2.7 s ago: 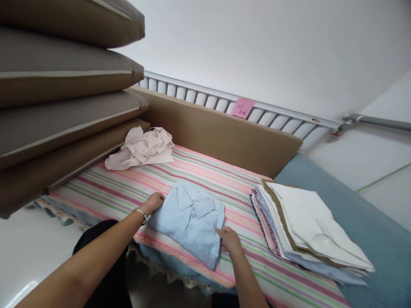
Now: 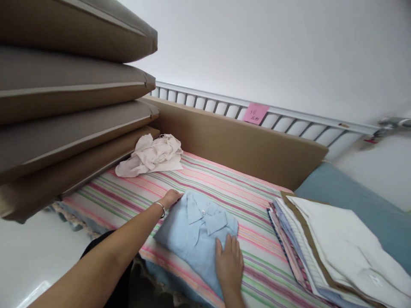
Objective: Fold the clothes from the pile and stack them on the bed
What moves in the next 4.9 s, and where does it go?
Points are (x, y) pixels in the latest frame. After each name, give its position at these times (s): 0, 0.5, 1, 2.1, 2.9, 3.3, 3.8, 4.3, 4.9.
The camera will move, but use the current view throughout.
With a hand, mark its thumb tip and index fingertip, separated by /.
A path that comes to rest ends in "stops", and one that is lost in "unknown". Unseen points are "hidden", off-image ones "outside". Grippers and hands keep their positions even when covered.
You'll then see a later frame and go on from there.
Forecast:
left hand: (184, 193)/(180, 200) (186, 202)/(185, 204) (188, 201)/(184, 208) (177, 193)/(179, 197) (191, 225)/(192, 213) (191, 225)/(192, 213) unknown
right hand: (218, 241)/(230, 236) (218, 241)/(230, 236) (218, 241)/(230, 235) (218, 241)/(230, 236) (235, 241)/(235, 235) (240, 226)/(238, 232) (239, 251)/(235, 262) (235, 250)/(236, 267) (237, 256)/(235, 267)

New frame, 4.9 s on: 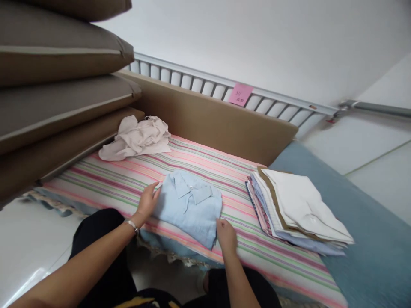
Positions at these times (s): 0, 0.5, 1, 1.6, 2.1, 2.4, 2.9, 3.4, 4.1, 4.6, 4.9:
left hand: (160, 191)/(161, 185) (153, 198)/(151, 204) (153, 203)/(146, 209) (153, 200)/(152, 204) (154, 205)/(150, 210) (157, 201)/(149, 209) (160, 198)/(152, 207) (158, 196)/(153, 202) (170, 206)/(172, 194) (161, 188)/(158, 190) unknown
right hand: (219, 219)/(217, 227) (209, 234)/(212, 241) (213, 238)/(210, 240) (216, 237)/(216, 239) (218, 237)/(216, 241) (220, 229)/(217, 235) (219, 227)/(218, 236) (219, 231)/(218, 238) (219, 231)/(217, 238) (218, 209)/(220, 217) (212, 203)/(210, 204)

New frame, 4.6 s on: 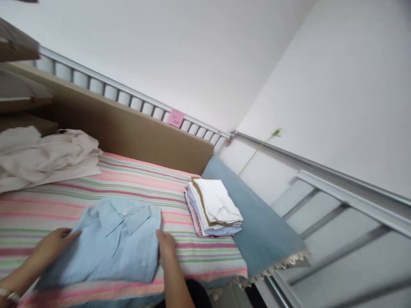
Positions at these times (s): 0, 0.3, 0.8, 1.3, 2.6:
light blue collared shirt: (112, 242) (116, 239) (134, 241) (228, 197) (212, 193)
right hand: (157, 230)/(159, 238) (151, 226)/(150, 227) (178, 236)/(177, 227) (249, 206)/(251, 201) (249, 210)/(247, 207)

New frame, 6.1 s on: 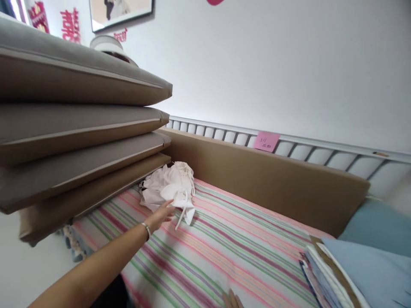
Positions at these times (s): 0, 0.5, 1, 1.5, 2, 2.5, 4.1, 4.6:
white blouse with ties: (171, 190) (173, 190) (194, 285) (159, 261) (134, 267) (144, 294) outside outside
left hand: (176, 207)/(174, 200) (189, 204)/(185, 194) outside (125, 243)/(127, 234) (100, 268)/(113, 243) outside/(123, 295) (164, 291)/(161, 297) outside

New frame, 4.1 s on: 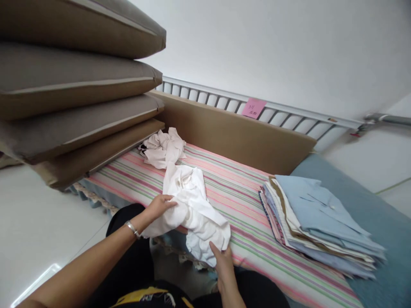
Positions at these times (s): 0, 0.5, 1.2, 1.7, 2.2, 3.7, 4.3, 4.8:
white blouse with ties: (191, 214) (173, 223) (206, 192) (238, 163) (198, 201) stops
left hand: (178, 203)/(176, 207) (112, 207)/(109, 203) (179, 131)/(178, 133) (173, 130)/(173, 131) (157, 199)/(160, 199) (174, 210)/(172, 217) (172, 206)/(173, 210) (171, 208)/(173, 212)
right hand: (212, 240)/(218, 234) (225, 256)/(221, 248) (296, 160)/(288, 160) (332, 178)/(322, 169) (236, 242)/(229, 235) (220, 238)/(219, 243) stops

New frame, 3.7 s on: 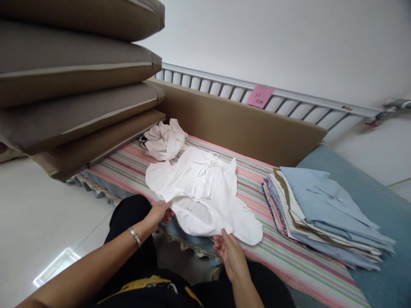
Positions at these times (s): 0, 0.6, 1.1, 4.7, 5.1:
left hand: (174, 201)/(172, 208) (172, 197)/(174, 201) (171, 199)/(174, 202) (184, 180)/(190, 177) (187, 179)/(191, 177)
right hand: (221, 228)/(220, 233) (220, 229)/(218, 233) (220, 231)/(218, 234) (239, 167)/(240, 172) (240, 174)/(242, 176)

